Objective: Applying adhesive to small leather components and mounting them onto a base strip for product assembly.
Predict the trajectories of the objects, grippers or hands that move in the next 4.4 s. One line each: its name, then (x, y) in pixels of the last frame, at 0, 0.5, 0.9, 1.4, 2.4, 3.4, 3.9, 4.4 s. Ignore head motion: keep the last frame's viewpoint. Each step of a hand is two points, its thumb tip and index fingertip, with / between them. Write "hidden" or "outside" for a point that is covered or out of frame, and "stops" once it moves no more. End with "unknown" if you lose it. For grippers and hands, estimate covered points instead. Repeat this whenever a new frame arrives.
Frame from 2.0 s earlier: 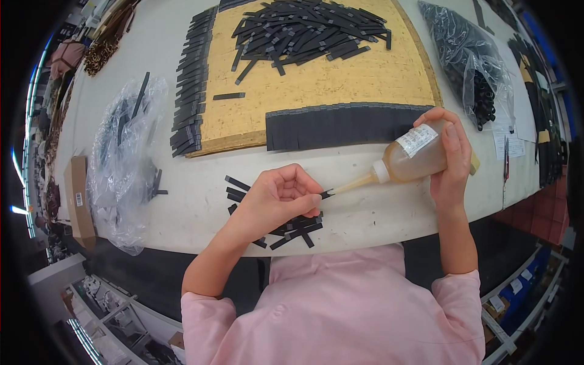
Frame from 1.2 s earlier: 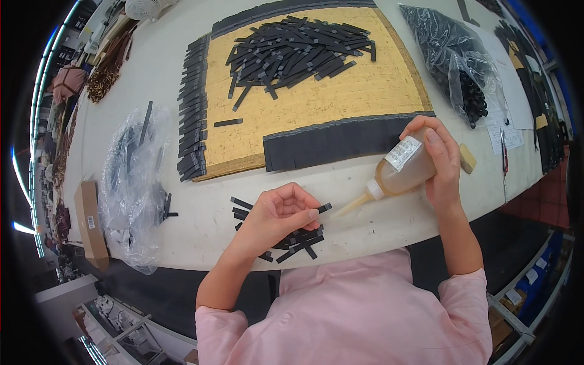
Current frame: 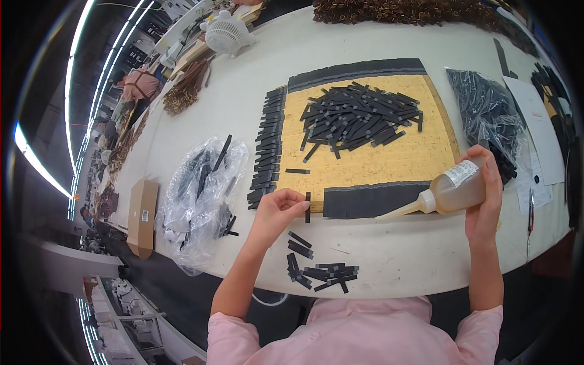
translucent glue squeeze bottle: (455, 189) (455, 192) (455, 191) (474, 183) (463, 206) (424, 222) (421, 218) (437, 224)
small black leather strip: (308, 207) (315, 201) (322, 203) (323, 201) hidden hidden hidden hidden
small black leather strip: hidden hidden hidden hidden hidden hidden (321, 256) (337, 245)
small black leather strip: hidden hidden hidden hidden hidden (327, 239) (345, 238) (345, 238)
left hand: (306, 203)/(304, 201) (314, 196)/(307, 198) (319, 197)/(313, 199) (298, 255)/(299, 232) (350, 276)/(352, 255) (326, 237)/(325, 236) (312, 253)/(315, 249) (339, 247)/(336, 245)
right hand: (488, 159)/(470, 151) (489, 162)/(471, 154) (486, 162)/(469, 153) (510, 162)/(489, 146) (499, 182)/(482, 168) (462, 202)/(446, 185) (450, 190)/(436, 184) (471, 202)/(456, 189)

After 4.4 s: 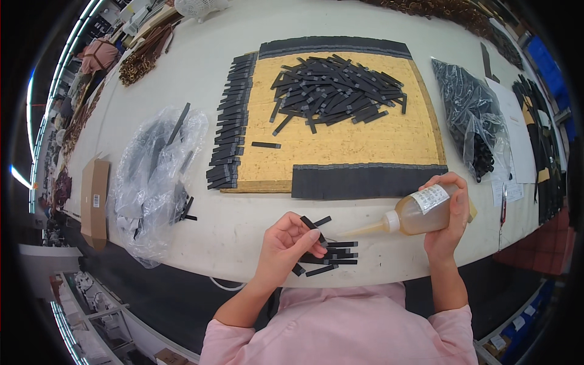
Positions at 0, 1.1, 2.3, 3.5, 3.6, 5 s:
translucent glue squeeze bottle: (423, 211) (418, 209) (413, 211) (415, 206) (414, 206) (410, 205)
left hand: (316, 234)/(312, 231) (320, 223)/(316, 230) (323, 223)/(320, 226) (311, 229)/(306, 251) (311, 229)/(306, 251) (311, 226)/(312, 245)
right hand: (461, 192)/(443, 177) (451, 190)/(437, 182) (446, 188)/(429, 183) (450, 182)/(430, 178) (449, 182)/(430, 178) (443, 181)/(426, 178)

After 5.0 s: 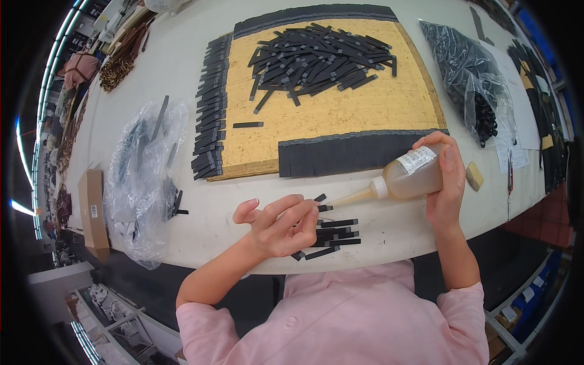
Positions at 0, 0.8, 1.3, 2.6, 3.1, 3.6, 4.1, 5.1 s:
translucent glue squeeze bottle: (412, 174) (414, 175) (413, 174) (417, 177) (414, 178) (414, 173) (413, 176) (447, 154)
small black leather strip: (318, 209) (320, 207) (319, 206) (320, 208) (319, 208) (319, 207) (319, 208) (294, 200)
left hand: (305, 206)/(307, 227) (303, 206)/(307, 226) (304, 206)/(308, 224) (304, 206)/(305, 230) (303, 207)/(310, 221) (303, 207)/(308, 222) (303, 207)/(309, 223) (288, 201)/(296, 204)
right hand: (447, 146)/(427, 143) (449, 147)/(429, 143) (448, 147)/(427, 143) (455, 150)/(434, 145) (446, 149)/(428, 146) (448, 144)/(427, 142) (446, 147)/(427, 143) (477, 128)/(455, 121)

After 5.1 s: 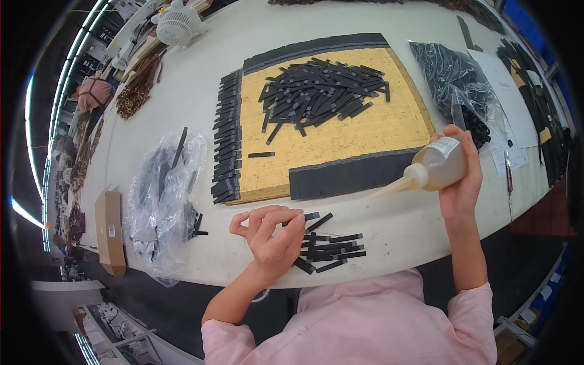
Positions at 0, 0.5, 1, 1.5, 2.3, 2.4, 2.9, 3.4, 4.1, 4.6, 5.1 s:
translucent glue squeeze bottle: (438, 165) (402, 182) (473, 135) (465, 158) (457, 160) (456, 160) (466, 158) (449, 179) (419, 194) (416, 190) (413, 191)
small black leather strip: (304, 218) (274, 204) (247, 190) (278, 186) (286, 186) (286, 186) (289, 184) hidden hidden hidden hidden
left hand: (299, 220)/(306, 221) (299, 228)/(307, 239) (253, 202)/(245, 202) (277, 186)/(274, 185) (283, 181)/(276, 184) (284, 181)/(277, 183) (297, 203)/(292, 197) (308, 229)/(307, 222) (321, 225)/(314, 225) (320, 220)/(316, 225) (319, 220)/(315, 224)
right hand: (463, 137)/(442, 134) (413, 178)/(415, 146) (517, 128)/(501, 109) (503, 139)/(484, 124) (493, 137)/(475, 123) (491, 137)/(473, 124) (503, 136)/(483, 120) (489, 162)/(467, 143) (451, 170)/(435, 160) (446, 165)/(432, 159) (443, 164)/(428, 161)

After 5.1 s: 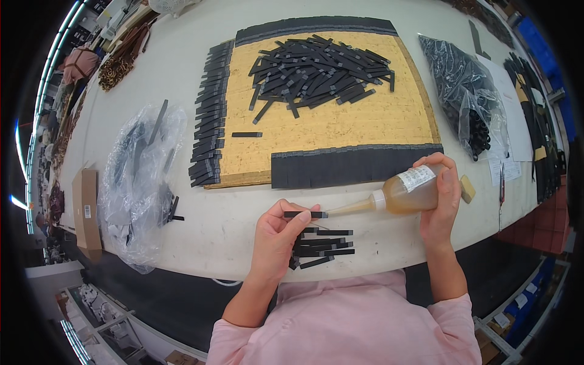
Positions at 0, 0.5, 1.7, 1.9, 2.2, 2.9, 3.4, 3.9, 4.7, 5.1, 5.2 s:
translucent glue squeeze bottle: (410, 191) (411, 191) (406, 194) (414, 194) (411, 190) (409, 192) (520, 126) (418, 186) (406, 187) (406, 192) (409, 184)
small black leather strip: (306, 214) (306, 213) (309, 212) (307, 212) (307, 212) (307, 212) (253, 240) (317, 219) (312, 220) stops
left hand: (307, 213)/(302, 217) (307, 212)/(301, 218) (308, 211)/(305, 216) (307, 212)/(305, 213) (308, 212)/(305, 213) (307, 210)/(302, 216) (258, 236)/(251, 245) (305, 216)/(311, 225) (302, 216)/(308, 232) (299, 214)/(299, 235) (301, 214)/(305, 230)
right hand: (445, 168)/(429, 162) (447, 169)/(430, 162) (441, 169)/(424, 163) (446, 166)/(427, 162) (446, 166)/(429, 162) (441, 167)/(425, 162) (542, 132)/(523, 111) (457, 159)/(435, 153) (440, 158)/(421, 155) stops

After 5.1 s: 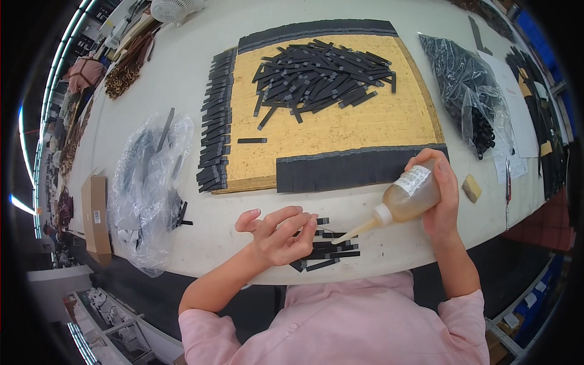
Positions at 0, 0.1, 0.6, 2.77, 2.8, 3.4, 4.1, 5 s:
left hand: (304, 218)/(304, 239) (306, 218)/(310, 233) (305, 216)/(308, 236) (309, 215)/(315, 226) (309, 215)/(315, 227) (309, 215)/(316, 225) (305, 216)/(311, 232) (306, 215)/(312, 229)

